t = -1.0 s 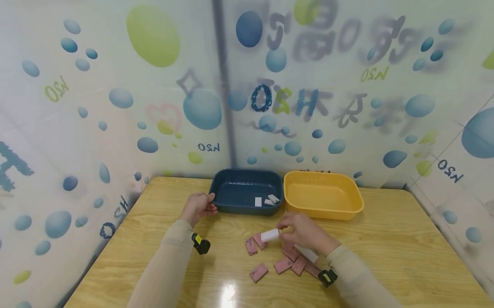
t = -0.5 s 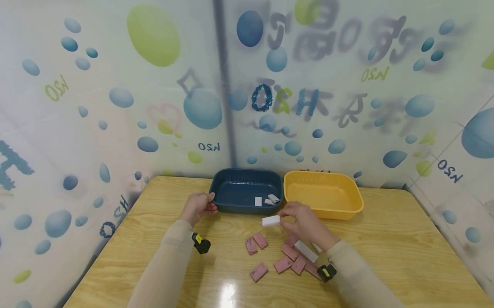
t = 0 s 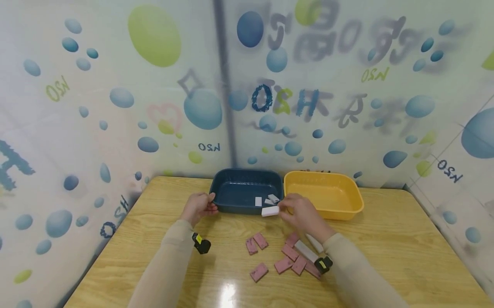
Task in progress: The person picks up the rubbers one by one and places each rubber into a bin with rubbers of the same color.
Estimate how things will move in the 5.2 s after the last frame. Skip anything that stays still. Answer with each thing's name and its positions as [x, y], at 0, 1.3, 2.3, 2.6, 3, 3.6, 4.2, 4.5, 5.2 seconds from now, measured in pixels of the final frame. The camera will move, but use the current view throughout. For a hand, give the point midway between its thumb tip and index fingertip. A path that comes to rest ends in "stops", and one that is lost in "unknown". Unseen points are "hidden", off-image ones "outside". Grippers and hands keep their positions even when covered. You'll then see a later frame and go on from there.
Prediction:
white rectangular rubber: [271, 211] [268, 194] [263, 192] [263, 192] [267, 187] stops
right hand: [274, 212] [270, 194] [265, 190] [265, 190] [267, 186] [275, 186] [282, 192] [288, 197] [301, 204]

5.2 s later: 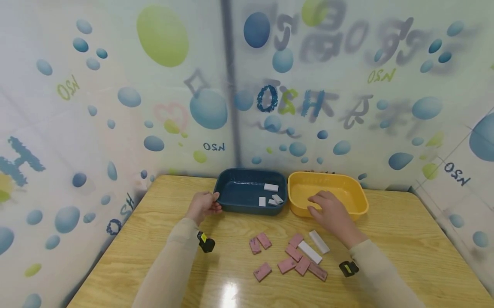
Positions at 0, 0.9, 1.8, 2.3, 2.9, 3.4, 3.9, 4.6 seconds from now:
right hand: [305, 204] [318, 215] [318, 233] [318, 242] [321, 251] [322, 252] [323, 249] [319, 240]

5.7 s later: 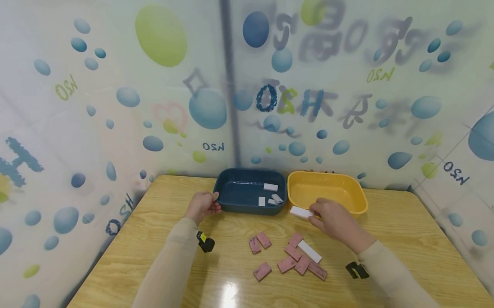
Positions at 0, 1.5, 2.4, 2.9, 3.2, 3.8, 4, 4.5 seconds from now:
long white rubber: [302, 213] [284, 194] [268, 191] [262, 192] stops
right hand: [307, 219] [288, 198] [272, 194] [266, 192] [263, 192] [263, 190] [263, 188] [269, 185]

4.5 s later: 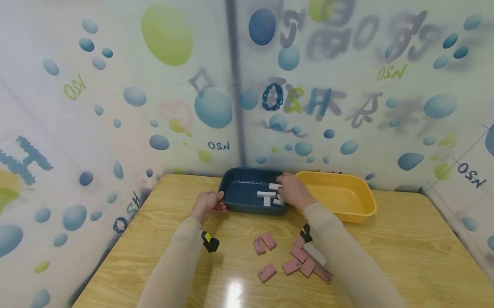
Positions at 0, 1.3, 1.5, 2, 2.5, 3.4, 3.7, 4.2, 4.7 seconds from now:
right hand: [274, 185] [296, 202] [300, 207] [307, 215] [312, 231] [318, 259] [320, 261] stops

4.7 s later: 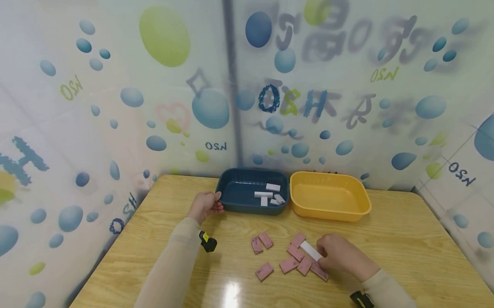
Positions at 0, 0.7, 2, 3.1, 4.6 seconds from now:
long white rubber: [312, 252] [314, 250] [307, 234] [289, 208] [276, 201]
right hand: [318, 262] [321, 259] [311, 239] [295, 212] [280, 206]

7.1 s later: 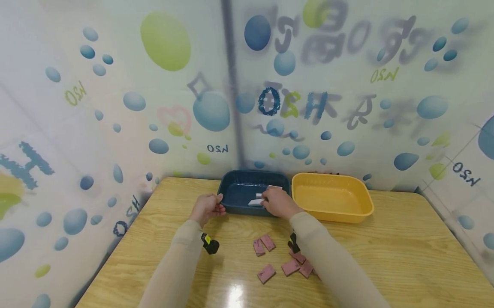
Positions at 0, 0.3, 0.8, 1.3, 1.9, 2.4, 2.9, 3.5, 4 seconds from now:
right hand: [257, 202] [255, 203] [254, 205] [256, 202] [263, 199] [269, 199] [284, 198] [323, 195] [364, 199]

